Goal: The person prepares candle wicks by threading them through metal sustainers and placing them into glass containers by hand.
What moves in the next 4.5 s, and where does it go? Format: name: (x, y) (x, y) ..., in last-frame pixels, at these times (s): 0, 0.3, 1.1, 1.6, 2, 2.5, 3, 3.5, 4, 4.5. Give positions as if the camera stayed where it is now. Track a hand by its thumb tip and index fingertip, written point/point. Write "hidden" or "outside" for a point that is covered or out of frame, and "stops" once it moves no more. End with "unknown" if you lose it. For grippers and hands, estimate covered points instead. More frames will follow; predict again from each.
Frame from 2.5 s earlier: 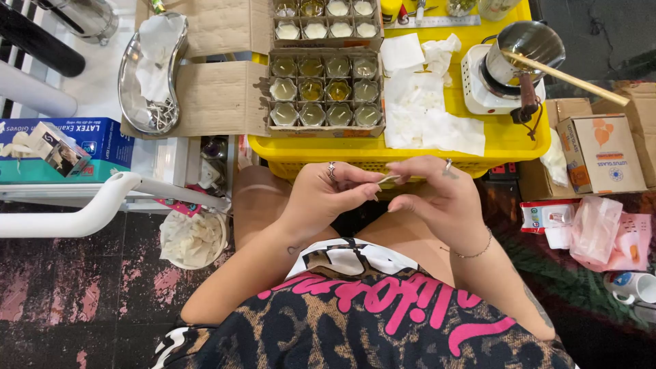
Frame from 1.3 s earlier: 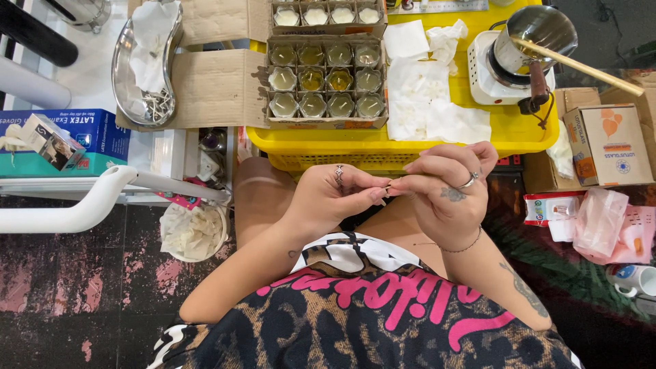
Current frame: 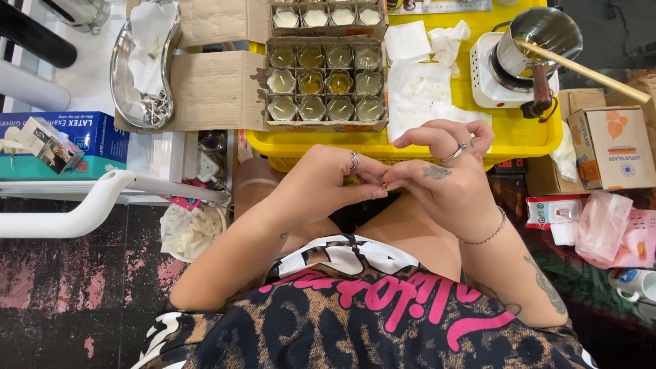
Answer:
short candle wick with metal sustainer: (385, 186) (373, 158) (363, 166) (365, 150) outside outside outside outside outside outside
left hand: (381, 195)/(390, 178) (369, 165)/(375, 156) (365, 173)/(369, 165) (359, 147)/(359, 135) outside outside outside outside outside outside
right hand: (391, 183)/(389, 178) (389, 182)/(387, 166) (369, 183)/(371, 168) (374, 173)/(388, 132) (418, 141)/(423, 122) (437, 141)/(438, 133) (439, 146)/(442, 135) stops

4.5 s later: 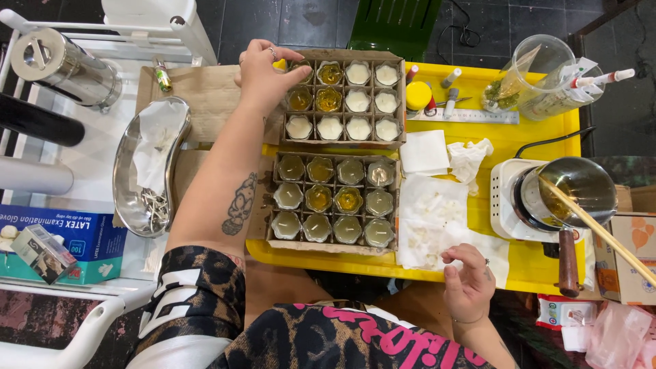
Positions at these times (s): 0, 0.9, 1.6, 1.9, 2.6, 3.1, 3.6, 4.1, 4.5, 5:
short candle wick with metal sustainer: (306, 72) (294, 81) stops
small clear bag of gold flakes: (517, 75) (517, 75) (517, 75) (517, 75) (517, 75) (537, 55) (557, 36) (511, 123) (351, 259) (361, 247)
left hand: (307, 73)/(298, 62) (267, 112)/(262, 99) (375, 303)/(376, 275) (402, 343)/(408, 319) (365, 307)/(373, 285) (333, 290)/(342, 266) (326, 283)/(335, 259) (347, 265)/(358, 245) (323, 256)/(366, 242) (343, 255)/(350, 247)
right hand: (447, 265)/(452, 252) (438, 250)/(439, 252) (448, 298)/(456, 283) (491, 343)/(492, 326) (613, 37)/(620, 24) (570, 53)/(548, 45) (595, 27)/(599, 18) (552, 139)/(559, 126) (365, 278)/(374, 268) (367, 286)/(373, 268)

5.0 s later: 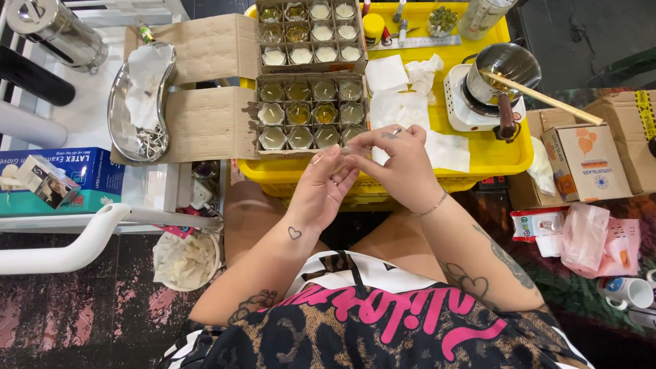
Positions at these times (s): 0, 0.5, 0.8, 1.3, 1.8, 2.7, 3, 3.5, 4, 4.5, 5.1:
small clear bag of gold flakes: (345, 154) (329, 131) (329, 126) (334, 125) (342, 123) stops
left hand: (331, 152)/(336, 150) (333, 122)/(324, 127) (335, 117)/(325, 123) (341, 117)/(328, 122) (348, 118)/(335, 113) (349, 112)/(340, 107) (349, 111)/(342, 107) (349, 109)/(338, 102) (352, 108)/(341, 107) (342, 103)/(340, 108) (346, 103)/(336, 102)
right hand: (352, 159)/(355, 144) (390, 139)/(391, 130) (386, 114)/(372, 108) (387, 88)/(342, 90) (394, 97)/(351, 97) (361, 113)/(351, 110) (359, 115)/(350, 114) (357, 117)/(351, 114) (358, 117)/(352, 113) (356, 113)/(349, 106) (358, 118)/(354, 111)

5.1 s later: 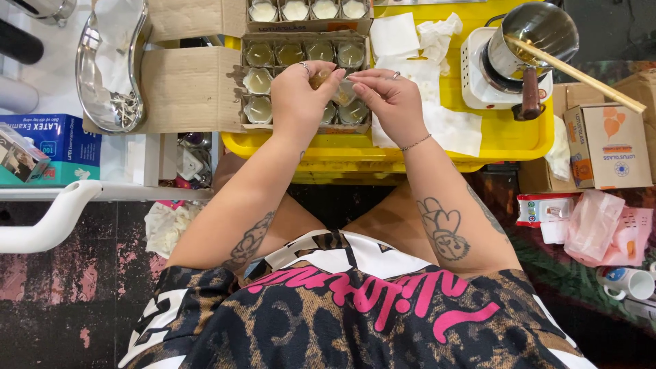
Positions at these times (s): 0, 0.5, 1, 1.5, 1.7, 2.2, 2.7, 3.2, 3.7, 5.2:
right hand: (357, 89)/(352, 79) (357, 89)/(352, 80) (356, 89)/(351, 82) (356, 89)/(352, 82) (356, 89)/(352, 81) (356, 89)/(350, 81) (356, 89)/(351, 80) (350, 90)/(352, 84) (344, 96)/(350, 94) (352, 91)/(358, 89)

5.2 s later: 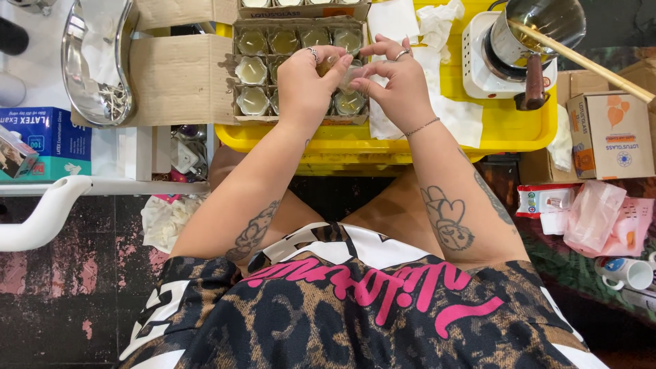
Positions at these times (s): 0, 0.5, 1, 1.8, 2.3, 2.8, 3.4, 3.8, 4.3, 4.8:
small clear bag of gold flakes: (346, 76) (345, 76) (342, 67) (338, 50) (341, 50) (347, 53) (342, 43) (339, 19) stops
left hand: (348, 58)/(342, 53) (347, 60)/(341, 54) (331, 48)/(330, 47) (335, 34)/(329, 34) (339, 36)/(332, 33) (349, 38)/(343, 36) (328, 21)/(328, 25) outside/(324, 0) (344, 1)/outside (348, 2)/outside
right hand: (353, 84)/(359, 82) (354, 82)/(357, 79) (354, 75)/(357, 56) (343, 59)/(348, 56) (344, 63)/(351, 60) (358, 64)/(364, 60) (355, 49)/(358, 36) (347, 22)/outside (351, 25)/(358, 16) (352, 31)/(361, 25)

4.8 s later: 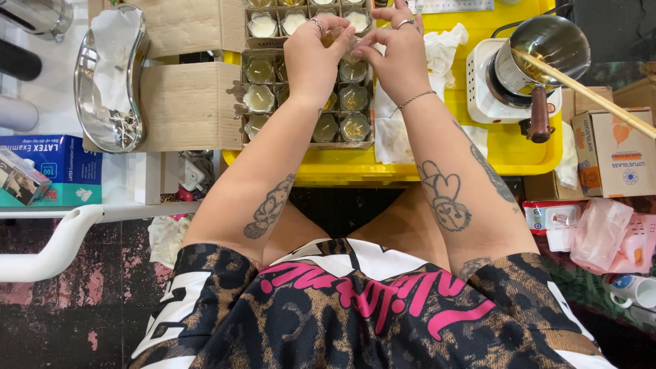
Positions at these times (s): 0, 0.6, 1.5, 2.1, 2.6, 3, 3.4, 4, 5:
small clear bag of gold flakes: (343, 44) (345, 43) (347, 45) (313, 39) (302, 43) (306, 43) (315, 44) (309, 45) (317, 48)
left hand: (351, 28)/(345, 24) (352, 29)/(346, 25) (355, 30)/(349, 27) (307, 21)/(303, 20) (306, 27)/(299, 22) (311, 28)/(303, 24) (322, 29)/(315, 25) (311, 31)/(303, 25) (309, 28)/(305, 24)
right hand: (355, 53)/(363, 48) (355, 52)/(364, 47) (361, 54)/(369, 50) (331, 51)/(336, 37) (318, 51)/(324, 44) (319, 52)/(326, 45) (329, 55)/(336, 47) (322, 56)/(329, 50) (331, 58)/(339, 47)

